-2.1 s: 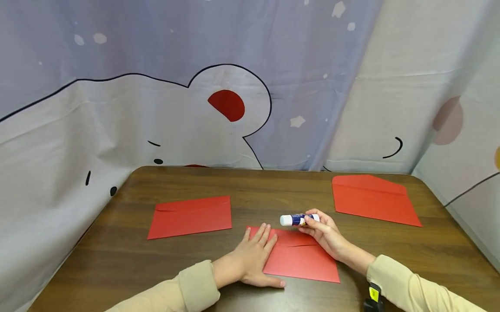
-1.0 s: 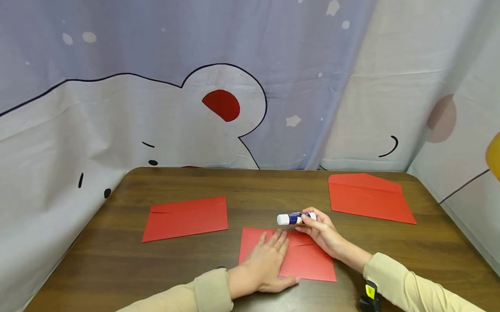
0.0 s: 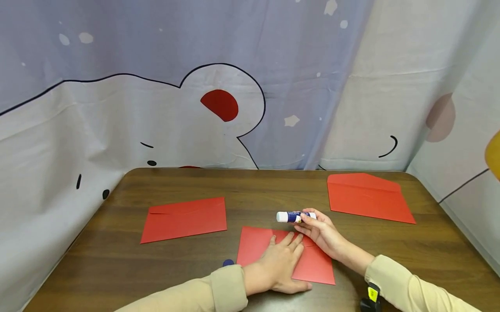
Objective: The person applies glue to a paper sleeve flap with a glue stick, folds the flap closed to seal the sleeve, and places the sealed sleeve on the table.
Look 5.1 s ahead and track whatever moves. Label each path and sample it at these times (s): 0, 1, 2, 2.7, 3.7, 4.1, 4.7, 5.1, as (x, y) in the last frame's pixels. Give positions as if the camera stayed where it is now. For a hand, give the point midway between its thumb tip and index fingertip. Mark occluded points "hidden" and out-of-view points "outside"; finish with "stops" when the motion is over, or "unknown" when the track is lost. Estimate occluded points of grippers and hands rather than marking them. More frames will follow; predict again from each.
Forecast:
blue and white glue stick: (295, 217) (302, 213) (302, 215) (303, 215) (302, 217) (302, 217) (305, 214) (313, 204)
left hand: (306, 262) (316, 261) (320, 263) (292, 257) (264, 253) (258, 251) (257, 247) (258, 246)
right hand: (300, 213) (308, 210) (308, 212) (308, 211) (307, 214) (307, 213) (310, 212) (320, 205)

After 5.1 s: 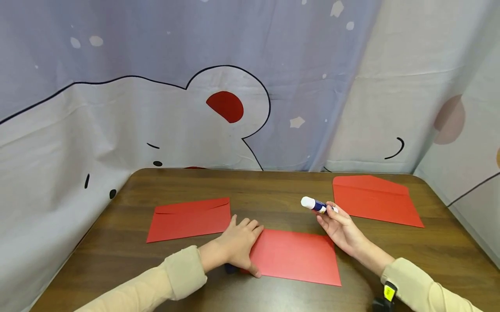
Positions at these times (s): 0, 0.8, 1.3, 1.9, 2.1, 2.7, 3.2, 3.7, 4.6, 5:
blue and white glue stick: (319, 206) (330, 209) (334, 209) (337, 209) (337, 210) (337, 211) (341, 211) (340, 208) (348, 207) (348, 206)
red paper envelope: (291, 255) (285, 252) (268, 229) (237, 213) (215, 209) (190, 210) (190, 217) stops
left hand: (263, 247) (257, 234) (243, 210) (211, 191) (191, 186) (163, 193) (162, 201) (166, 203) (162, 205) (188, 188)
right hand: (325, 207) (336, 209) (340, 209) (343, 209) (344, 210) (345, 211) (347, 210) (348, 209) (355, 207) (356, 208)

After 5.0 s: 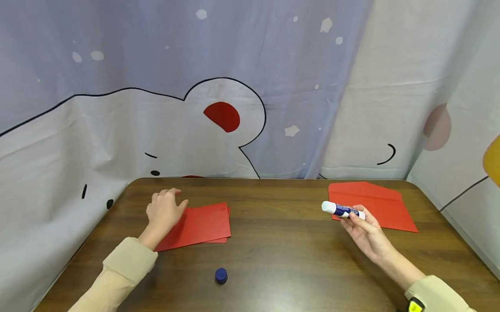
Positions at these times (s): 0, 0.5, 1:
blue and white glue stick: (342, 211) (352, 221) hidden
left hand: (185, 196) (253, 183) unknown
right hand: (350, 212) (359, 221) unknown

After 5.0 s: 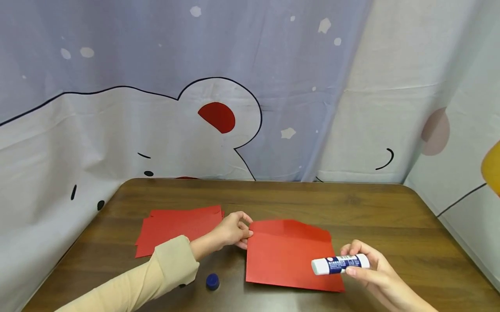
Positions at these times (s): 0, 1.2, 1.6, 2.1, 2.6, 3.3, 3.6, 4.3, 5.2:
blue and white glue stick: (341, 264) (334, 260) (335, 259) (334, 259) (333, 246) (326, 250) (324, 249) (304, 247) (263, 246)
red paper envelope: (292, 255) (281, 265) stops
left hand: (253, 226) (249, 237) (264, 282) (260, 305) stops
right hand: (348, 262) (341, 259) (342, 259) (341, 258) (334, 243) (320, 246) (316, 247) (296, 247) (255, 247)

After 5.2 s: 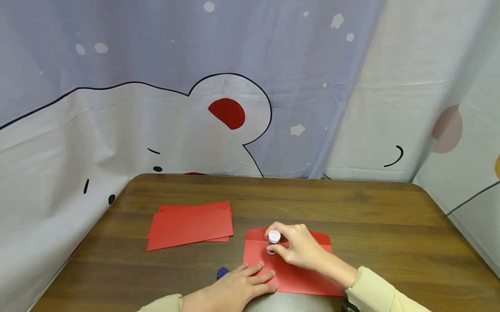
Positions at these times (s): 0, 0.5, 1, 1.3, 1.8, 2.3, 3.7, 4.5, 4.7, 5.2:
blue and white glue stick: (273, 242) (256, 240) (249, 239) (257, 240) (295, 244) (330, 244) (255, 238) (272, 241) (294, 242) (336, 244)
right hand: (265, 243) (250, 240) (244, 240) (252, 240) (289, 243) (323, 243) (249, 239) (267, 242) (288, 242) (328, 244)

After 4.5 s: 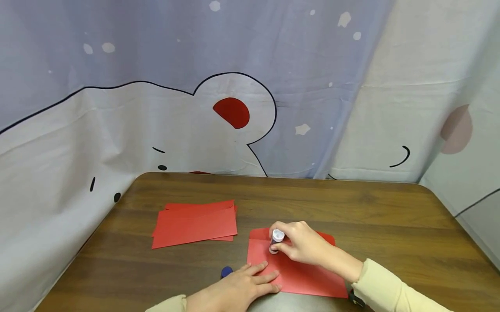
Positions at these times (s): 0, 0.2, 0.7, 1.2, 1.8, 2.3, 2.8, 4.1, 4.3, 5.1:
blue and white glue stick: (276, 241) (298, 243) (341, 245) (337, 247) (294, 243) (261, 241) (249, 242) (329, 246) (339, 247) (310, 248)
right hand: (271, 242) (292, 243) (333, 245) (328, 246) (287, 244) (256, 241) (244, 243) (321, 246) (331, 246) (303, 248)

